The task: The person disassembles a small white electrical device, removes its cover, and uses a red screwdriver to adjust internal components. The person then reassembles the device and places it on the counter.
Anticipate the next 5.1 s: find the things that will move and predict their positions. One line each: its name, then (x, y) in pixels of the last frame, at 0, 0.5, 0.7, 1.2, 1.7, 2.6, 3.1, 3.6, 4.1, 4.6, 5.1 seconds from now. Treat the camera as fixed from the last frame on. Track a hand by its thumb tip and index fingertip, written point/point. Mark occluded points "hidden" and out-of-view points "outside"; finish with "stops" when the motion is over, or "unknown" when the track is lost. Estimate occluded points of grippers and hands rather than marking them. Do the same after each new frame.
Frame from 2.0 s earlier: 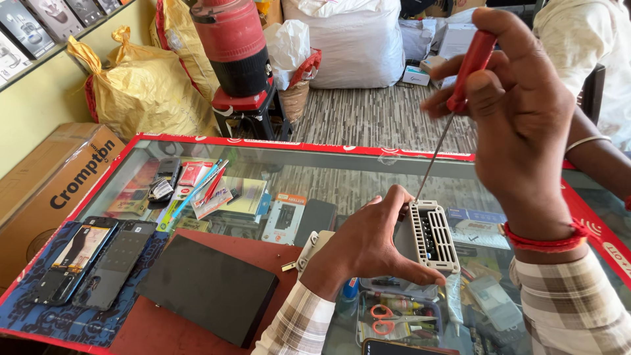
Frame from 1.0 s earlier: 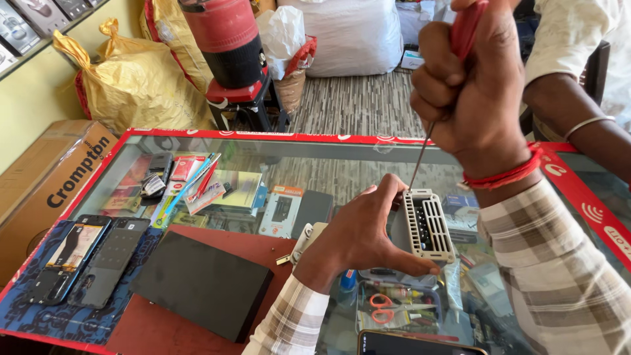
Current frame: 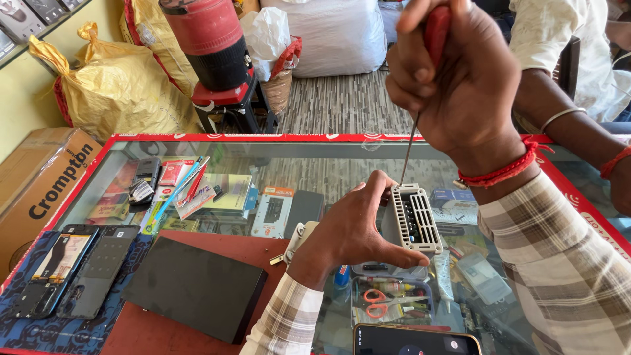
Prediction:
red-handled screwdriver: (425, 89) (408, 98) (463, 88) (438, 165) (424, 162) (424, 166) stops
right hand: outside/(408, 35) (432, 36)/(395, 47) (490, 11)/(461, 31) (403, 196)/(399, 174) (394, 183)/(399, 172) (392, 190)/(407, 177) (397, 188)/(393, 176) (399, 187)/(396, 175) (395, 189)/(395, 177) stops

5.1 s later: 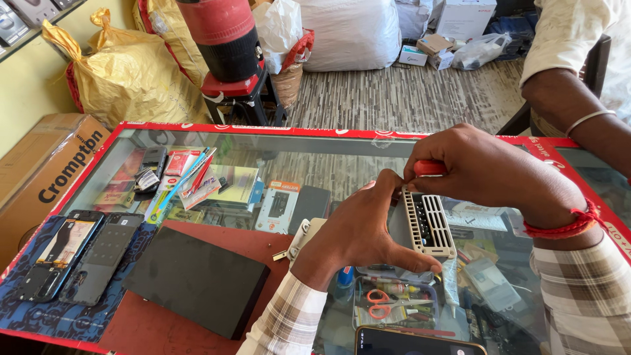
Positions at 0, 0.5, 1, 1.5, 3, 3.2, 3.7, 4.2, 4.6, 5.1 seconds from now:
red-handled screwdriver: (439, 168) (450, 153) (438, 167) (456, 159) (538, 132) (546, 131) (554, 139) (547, 144) (548, 110) (500, 136)
left hand: (435, 275)/(401, 188) (432, 282)/(402, 179) (379, 171)/(387, 168) (366, 167)/(362, 171) (265, 236)/(265, 234) (281, 218)/(277, 219) (410, 245)/(414, 236) (413, 250)/(414, 239) (414, 253)/(393, 191) (430, 273)/(393, 171)
right hand: (403, 192)/(409, 176) (417, 170)/(415, 160) (398, 184)/(400, 172) (411, 181)/(417, 167) (469, 158)/(470, 144) (474, 153)/(476, 141) (475, 156)/(481, 144) (469, 162)/(481, 149) (544, 143)/(500, 104) (552, 85)/(515, 82)

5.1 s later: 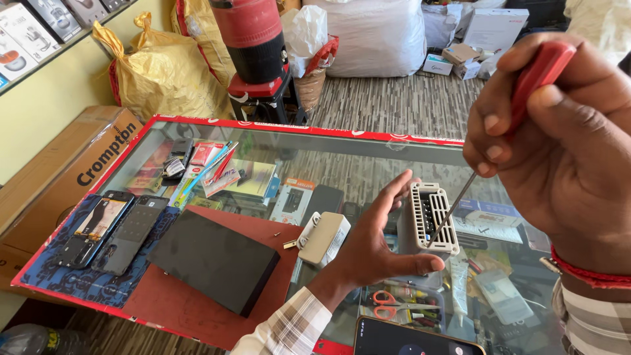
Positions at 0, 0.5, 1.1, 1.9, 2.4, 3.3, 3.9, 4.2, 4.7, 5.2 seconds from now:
red-handled screwdriver: (503, 136) (498, 135) (497, 136) (478, 150) (486, 154) (470, 189) (459, 201) (455, 207) (447, 228) (499, 184)
left hand: (433, 271)/(405, 172) (444, 265)/(413, 178) (444, 265)/(415, 179) (445, 265)/(416, 178) (443, 265)/(416, 180) (442, 266)/(420, 178) (437, 266)/(416, 180) (436, 264)/(413, 179) (438, 260)/(417, 176) (440, 261)/(420, 175)
right hand: (553, 88)/(519, 86) (542, 91)/(509, 82) (539, 88)/(508, 78) (503, 141)/(504, 63) (506, 130)/(522, 89) (590, 50)/(547, 122) (513, 69)/(544, 148) (522, 49)/(492, 135) (524, 113)/(520, 175) (609, 60)/(561, 125)

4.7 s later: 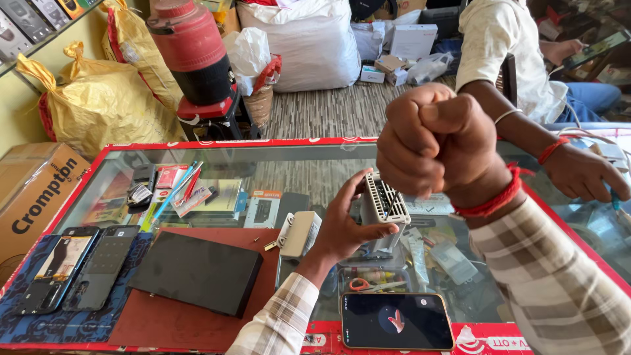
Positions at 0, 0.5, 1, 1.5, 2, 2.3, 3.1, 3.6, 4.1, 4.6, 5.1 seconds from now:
red-handled screwdriver: (396, 197) (428, 162) (419, 145) (436, 159) (419, 165) (407, 155) (415, 169) (410, 159) (464, 108) (414, 146) (421, 160)
left hand: (396, 234)/(370, 170) (398, 235)/(372, 169) (400, 236)/(374, 167) (403, 236)/(377, 167) (399, 237)/(374, 170) (399, 238)/(374, 169) (397, 238)/(373, 170) (396, 237)/(371, 170) (395, 239)/(370, 171) (393, 242)/(366, 171) (279, 180)/(279, 180)
right hand: (431, 109)/(438, 151) (477, 70)/(459, 114) (426, 153)/(405, 134) (473, 159)/(429, 153) (431, 158)/(455, 134) (413, 164)/(430, 138) (420, 160)/(457, 140) (416, 168)/(441, 150) (429, 143)/(457, 124) (413, 146)/(415, 147) (409, 156)/(414, 154)

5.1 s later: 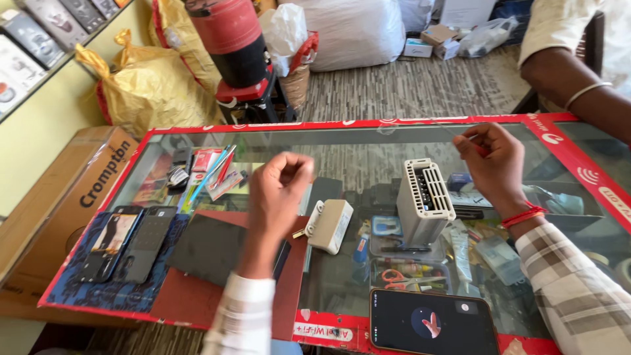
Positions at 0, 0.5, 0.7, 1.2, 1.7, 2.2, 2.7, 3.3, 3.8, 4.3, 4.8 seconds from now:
red-handled screwdriver: (471, 146) (454, 141) (453, 141) (455, 144) (451, 146) (453, 146) (453, 146) (471, 123) (532, 19) (470, 61) (461, 67)
left hand: (310, 165)/(310, 166) (297, 212)/(299, 206) (296, 208)/(294, 205) (361, 145)/(360, 141) (399, 158)/(400, 154) (403, 166)/(405, 161) stops
right hand: (457, 140)/(463, 139) (451, 141)/(458, 140) (450, 141)/(457, 140) (448, 143)/(454, 141) (446, 145)/(454, 144) (448, 146)/(456, 145) (448, 147)/(456, 146) (476, 129)/(480, 123) (556, 9)/outside (476, 43)/outside (458, 51)/outside

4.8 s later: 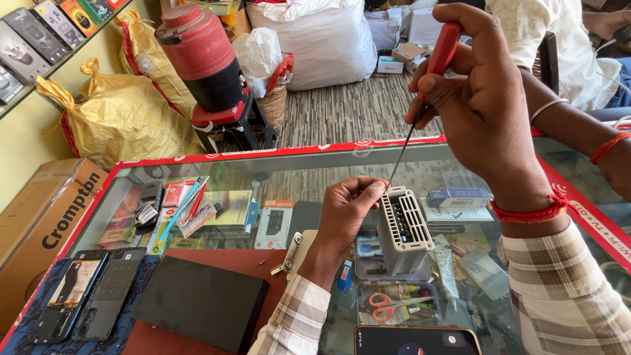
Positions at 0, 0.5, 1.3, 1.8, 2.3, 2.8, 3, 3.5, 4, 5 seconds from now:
red-handled screwdriver: (426, 94) (429, 92) (405, 102) (407, 103) (408, 105) (411, 104) (418, 109) (409, 105) (417, 105) (400, 121)
white vented electrical device: (404, 229) (405, 228) (405, 228) (405, 229) (405, 229) (404, 228) (405, 229) (405, 229) (383, 232) (391, 235)
left hand: (381, 185)/(387, 184) (381, 185)/(387, 184) (382, 188)/(389, 183) (381, 189)/(389, 183) (382, 190)/(389, 183) (380, 190)/(388, 183) (381, 191)/(389, 184) (379, 192)/(388, 185) (378, 188)/(391, 185) (379, 198)/(409, 206)
right hand: (422, 78)/(439, 18) (431, 81)/(447, 19) (411, 91)/(415, 32) (420, 85)/(419, 37) (416, 85)/(424, 43) (416, 80)/(423, 40) (400, 78)/(428, 32) (403, 84)/(421, 32) (413, 80)/(439, 34) (408, 29)/(418, 79)

